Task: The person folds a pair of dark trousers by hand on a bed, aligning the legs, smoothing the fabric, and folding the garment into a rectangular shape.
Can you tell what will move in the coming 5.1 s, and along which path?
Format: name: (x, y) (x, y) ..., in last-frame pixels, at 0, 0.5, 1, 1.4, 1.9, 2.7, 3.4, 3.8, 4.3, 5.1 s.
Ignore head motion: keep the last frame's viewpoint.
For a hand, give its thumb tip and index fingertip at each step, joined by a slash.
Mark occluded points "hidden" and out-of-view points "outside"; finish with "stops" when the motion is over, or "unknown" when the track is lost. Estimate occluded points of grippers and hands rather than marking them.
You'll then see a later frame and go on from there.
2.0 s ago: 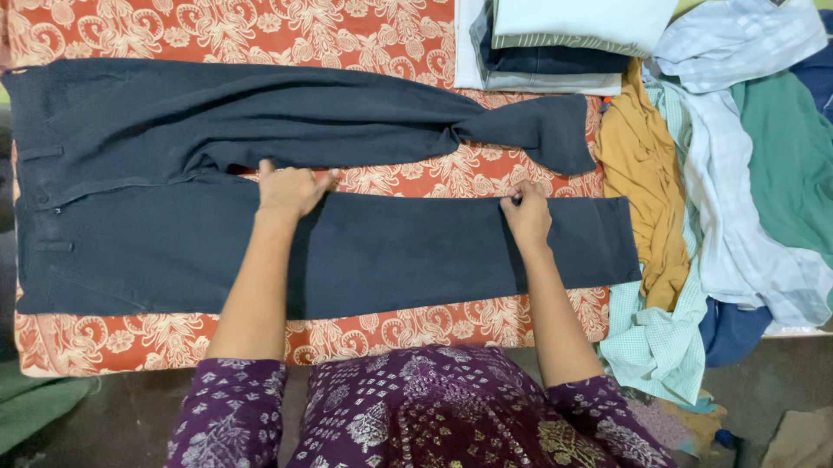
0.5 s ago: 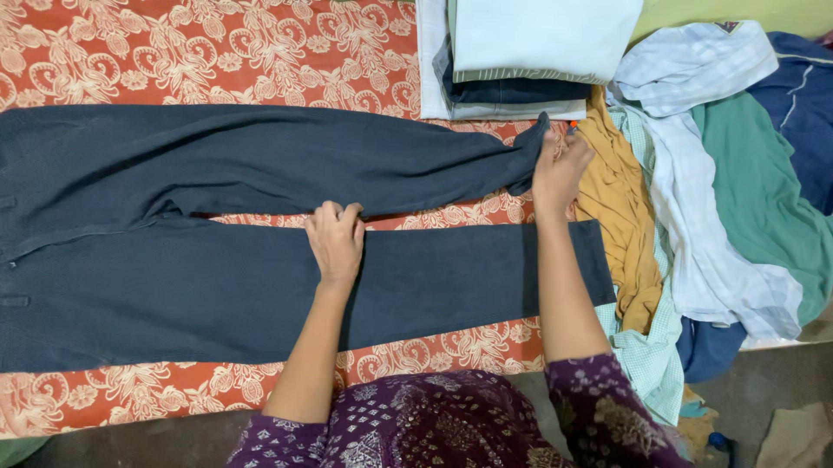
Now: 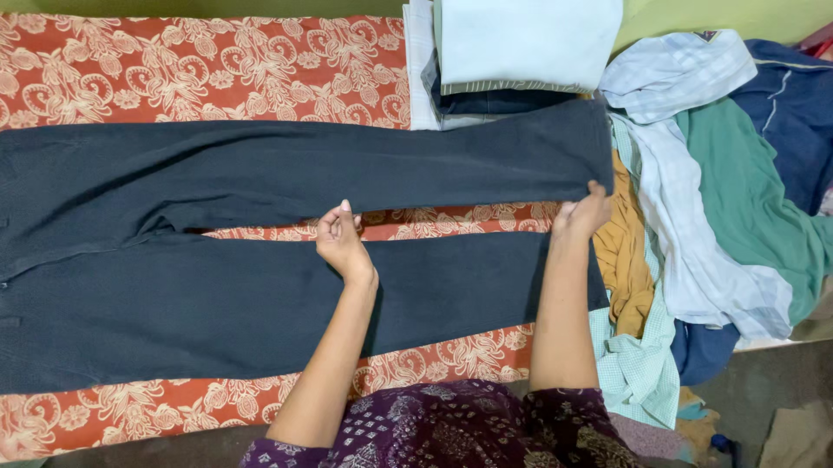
dark trousers: (267, 254) (272, 254) (278, 251) (255, 213) (253, 259) (241, 277) (251, 268) (239, 271) stops
left hand: (346, 208)/(344, 210) (349, 201)/(346, 206) (355, 212)/(358, 213) (281, 216)/(284, 230) (213, 250)/(210, 243) (213, 240)/(205, 239) (212, 251)/(201, 245) (205, 256)/(197, 241) (212, 310)/(202, 269) (192, 320)/(178, 282)
right hand: (591, 186)/(591, 181) (612, 158)/(598, 144) (599, 182)/(599, 171) (396, 236)/(389, 226) (279, 286)/(266, 263) (269, 271)/(270, 263) (280, 249)/(296, 254) (266, 259)/(273, 249) (250, 314)/(249, 276) (286, 305)/(288, 273)

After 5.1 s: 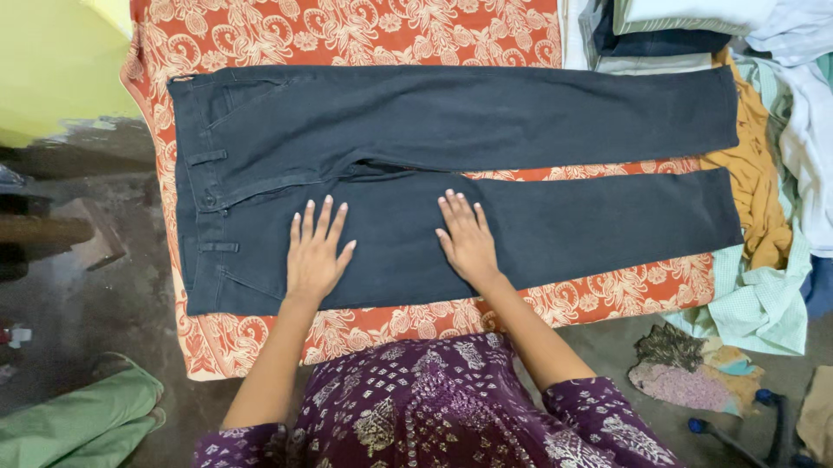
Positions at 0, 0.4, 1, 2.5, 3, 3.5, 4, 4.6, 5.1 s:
dark trousers: (397, 192) (393, 189) (379, 197) (390, 190) (397, 186) (408, 185) (419, 183) stops
left hand: (354, 243)/(344, 204) (397, 248)/(395, 219) (406, 259)/(404, 217) (440, 253)/(439, 210) (483, 254)/(480, 213) (495, 243)/(487, 204) (499, 243)/(487, 203) (456, 218)/(423, 191) (513, 226)/(496, 190)
right hand: (439, 230)/(443, 198) (418, 221)/(409, 198) (372, 179)/(378, 167) (500, 179)/(512, 178) (535, 185)/(547, 184) (565, 172)/(571, 159) (567, 209)/(589, 179) (600, 204)/(621, 177) (562, 225)/(570, 190)

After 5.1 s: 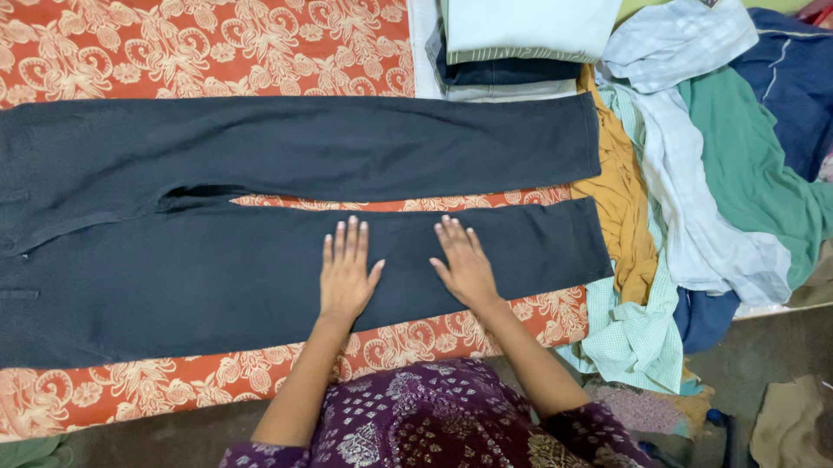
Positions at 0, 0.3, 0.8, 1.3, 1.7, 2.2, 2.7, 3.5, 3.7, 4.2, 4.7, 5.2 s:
dark trousers: (254, 221) (254, 221) (254, 221) (271, 225) (271, 225) (257, 216) (257, 216) (257, 216) (257, 216) (257, 216) (249, 225) (240, 226)
left hand: (382, 261)/(362, 224) (381, 255)/(355, 223) (431, 263)/(418, 223) (444, 278)/(451, 238) (444, 279)/(451, 239) (439, 275)/(437, 230) (327, 241)/(302, 203) (285, 260)/(266, 227) (322, 280)/(318, 244) (216, 241)/(208, 216) (184, 204)/(178, 201) (173, 212)/(154, 195)
right hand: (433, 259)/(440, 223) (473, 236)/(490, 207) (550, 224)/(560, 203) (587, 220)/(600, 220) (597, 218)/(614, 218) (478, 237)/(502, 208) (518, 217)/(543, 196) (430, 238)/(446, 212) (331, 290)/(325, 259) (376, 259)/(388, 233) (277, 276)/(270, 245) (269, 246)/(266, 226)

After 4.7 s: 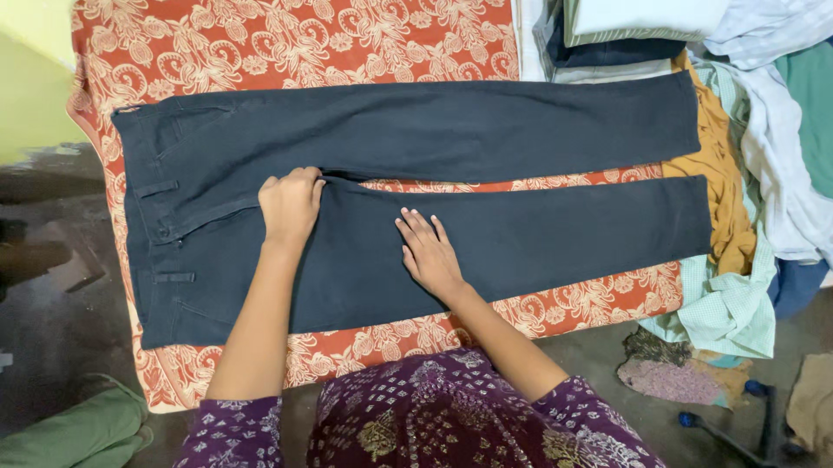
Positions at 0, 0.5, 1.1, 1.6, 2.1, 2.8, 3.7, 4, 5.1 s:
dark trousers: (364, 202) (362, 202) (377, 194) (376, 204) (372, 219) (393, 223) stops
left hand: (322, 180)/(316, 178) (320, 188)/(306, 170) (322, 214)/(322, 204) (330, 192)/(327, 189) (346, 171)/(316, 139) (349, 151)/(315, 118) (411, 150)/(377, 120) (507, 155)/(494, 125) (566, 152)/(553, 121)
right hand: (404, 249)/(399, 220) (401, 220)/(398, 201) (440, 192)/(438, 183) (424, 193)/(415, 184) (375, 189)/(376, 151) (428, 154)/(442, 113) (533, 144)/(547, 113) (499, 175)/(497, 144) (620, 138)/(630, 104)

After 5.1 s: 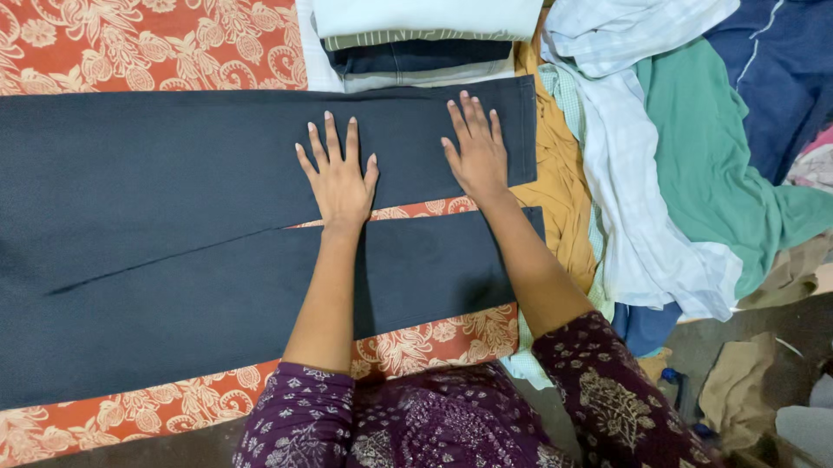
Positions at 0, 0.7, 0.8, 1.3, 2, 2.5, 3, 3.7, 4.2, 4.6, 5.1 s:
dark trousers: (215, 221) (205, 226) (209, 227) (211, 224) (212, 204) (214, 208) (198, 244) (204, 245) (210, 248) (210, 260) (205, 233)
left hand: (373, 158)/(350, 120) (431, 162)/(427, 115) (436, 159)/(434, 112) (443, 158)/(436, 111) (330, 94)/(321, 56) (326, 96)/(320, 86) (355, 267)/(355, 259) (359, 306)/(354, 298) (338, 184)/(317, 187) (302, 180)/(292, 190) (318, 143)/(292, 141)
right hand: (444, 141)/(452, 101) (501, 119)/(530, 117) (506, 120)/(536, 104) (517, 122)/(533, 99) (517, 83)/(528, 47) (542, 96)/(545, 81) (569, 229)/(561, 208) (536, 264)/(538, 251) (524, 204)/(543, 204) (536, 204)/(547, 202) (541, 150)/(558, 150)

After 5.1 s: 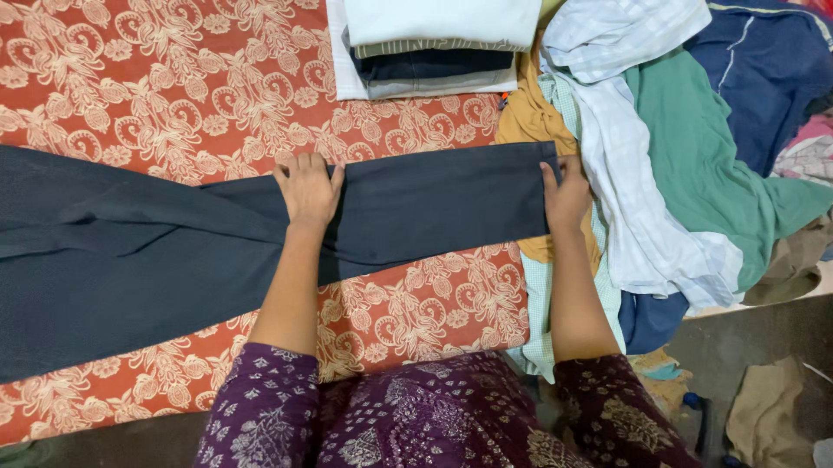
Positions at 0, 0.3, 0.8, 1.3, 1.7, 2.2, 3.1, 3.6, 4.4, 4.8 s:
dark trousers: (234, 250) (226, 241) (238, 240) (232, 243) (209, 257) (224, 236) (246, 230) (271, 218) (238, 219) (268, 222)
left hand: (340, 163)/(317, 162) (341, 181)/(320, 150) (173, 242)/(168, 235) (76, 233)/(135, 230) (96, 231)/(149, 234) (36, 277)/(73, 256) (11, 332)/outside (3, 255)/outside outside (103, 218)/(53, 183)
right hand: (543, 167)/(559, 167) (475, 177)/(491, 161) (237, 195)/(240, 176) (113, 164)/(136, 140) (90, 187)/(80, 164) (129, 305)/(124, 282) (230, 294)/(232, 319) (205, 193)/(215, 187) (183, 174)/(185, 159) (182, 147)/(181, 135)

